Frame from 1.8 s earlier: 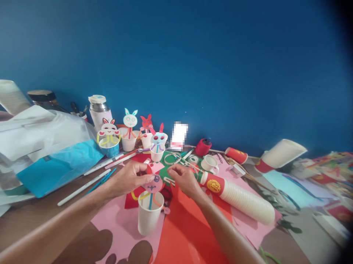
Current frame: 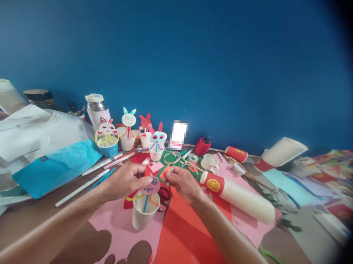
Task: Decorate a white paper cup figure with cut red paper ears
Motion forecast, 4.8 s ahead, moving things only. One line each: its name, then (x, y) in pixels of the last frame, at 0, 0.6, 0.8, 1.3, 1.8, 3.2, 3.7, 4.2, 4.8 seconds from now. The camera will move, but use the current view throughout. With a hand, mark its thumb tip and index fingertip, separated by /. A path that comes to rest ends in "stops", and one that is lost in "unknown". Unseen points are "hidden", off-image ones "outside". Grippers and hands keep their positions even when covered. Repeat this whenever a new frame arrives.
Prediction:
white paper cup figure with pink face: (146, 203) (146, 205) (146, 205) (146, 207) (147, 208) stops
red paper ear: (164, 174) (164, 174) (163, 175) (162, 176) (161, 176) (166, 179) (167, 176) (165, 180) (164, 181)
left hand: (153, 178)/(150, 185) (153, 181)/(151, 188) (153, 182)/(154, 188) (152, 184)/(155, 189) (155, 183)/(156, 192) (158, 187)/(160, 195) unknown
right hand: (167, 174)/(167, 178) (166, 174)/(166, 176) (165, 177)/(163, 177) (161, 180)/(160, 180) (165, 172)/(170, 185) (171, 175)/(168, 175) (173, 173)/(170, 170) (170, 180)/(166, 166) (169, 183)/(164, 165)

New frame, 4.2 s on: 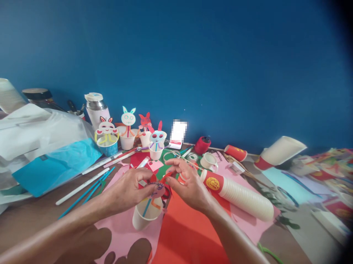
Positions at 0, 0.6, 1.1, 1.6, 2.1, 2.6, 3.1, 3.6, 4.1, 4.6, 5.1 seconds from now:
white paper cup figure with pink face: (148, 208) (148, 208) (146, 204) (145, 205) (145, 204) (145, 203) (148, 202) (172, 170) (165, 185) (165, 182) (162, 179)
red paper ear: (165, 178) (164, 179) (161, 175) (161, 175) (161, 174) (160, 173) (163, 172) (183, 154) (181, 157) (181, 155) (174, 152)
right hand: (170, 178)/(165, 164) (169, 181)/(164, 163) (163, 177)/(163, 179) (160, 181)/(165, 187) (161, 180)/(165, 187) (159, 179)/(163, 185) (161, 178)/(166, 185) (179, 161)/(184, 168) (178, 164)/(181, 169) (178, 161)/(180, 167) (187, 154)/(177, 162)

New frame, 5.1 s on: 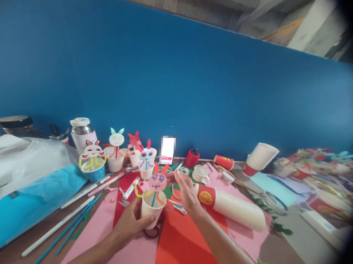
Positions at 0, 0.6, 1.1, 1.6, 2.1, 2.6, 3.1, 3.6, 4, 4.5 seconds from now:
white paper cup figure with pink face: (153, 201) (120, 172) stops
red paper ear: (164, 169) (124, 144) stops
left hand: (155, 215)/(154, 196) (123, 181)/(119, 173) (124, 182)/(120, 174) (124, 180)/(121, 172) (123, 180)/(121, 171) stops
right hand: (176, 171)/(168, 181) (162, 192)/(160, 194) (155, 203)/(157, 206) (154, 205)/(156, 208) (154, 204)/(156, 209) (155, 203)/(157, 208) stops

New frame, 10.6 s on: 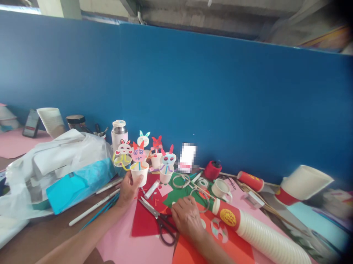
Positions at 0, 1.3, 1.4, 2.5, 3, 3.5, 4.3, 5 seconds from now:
white paper cup figure with pink face: (139, 169) (139, 168) (138, 168) (148, 188) (154, 196) stops
red paper ear: (142, 145) (143, 144) (142, 145) (158, 159) (165, 164) (164, 165) (163, 164) (161, 163)
left hand: (143, 175)/(139, 170) (141, 175)/(138, 169) (141, 175)/(137, 169) (150, 198)/(145, 185) (157, 208)/(152, 190) (156, 209)/(153, 196) (155, 208)/(152, 197) (155, 207)/(151, 194)

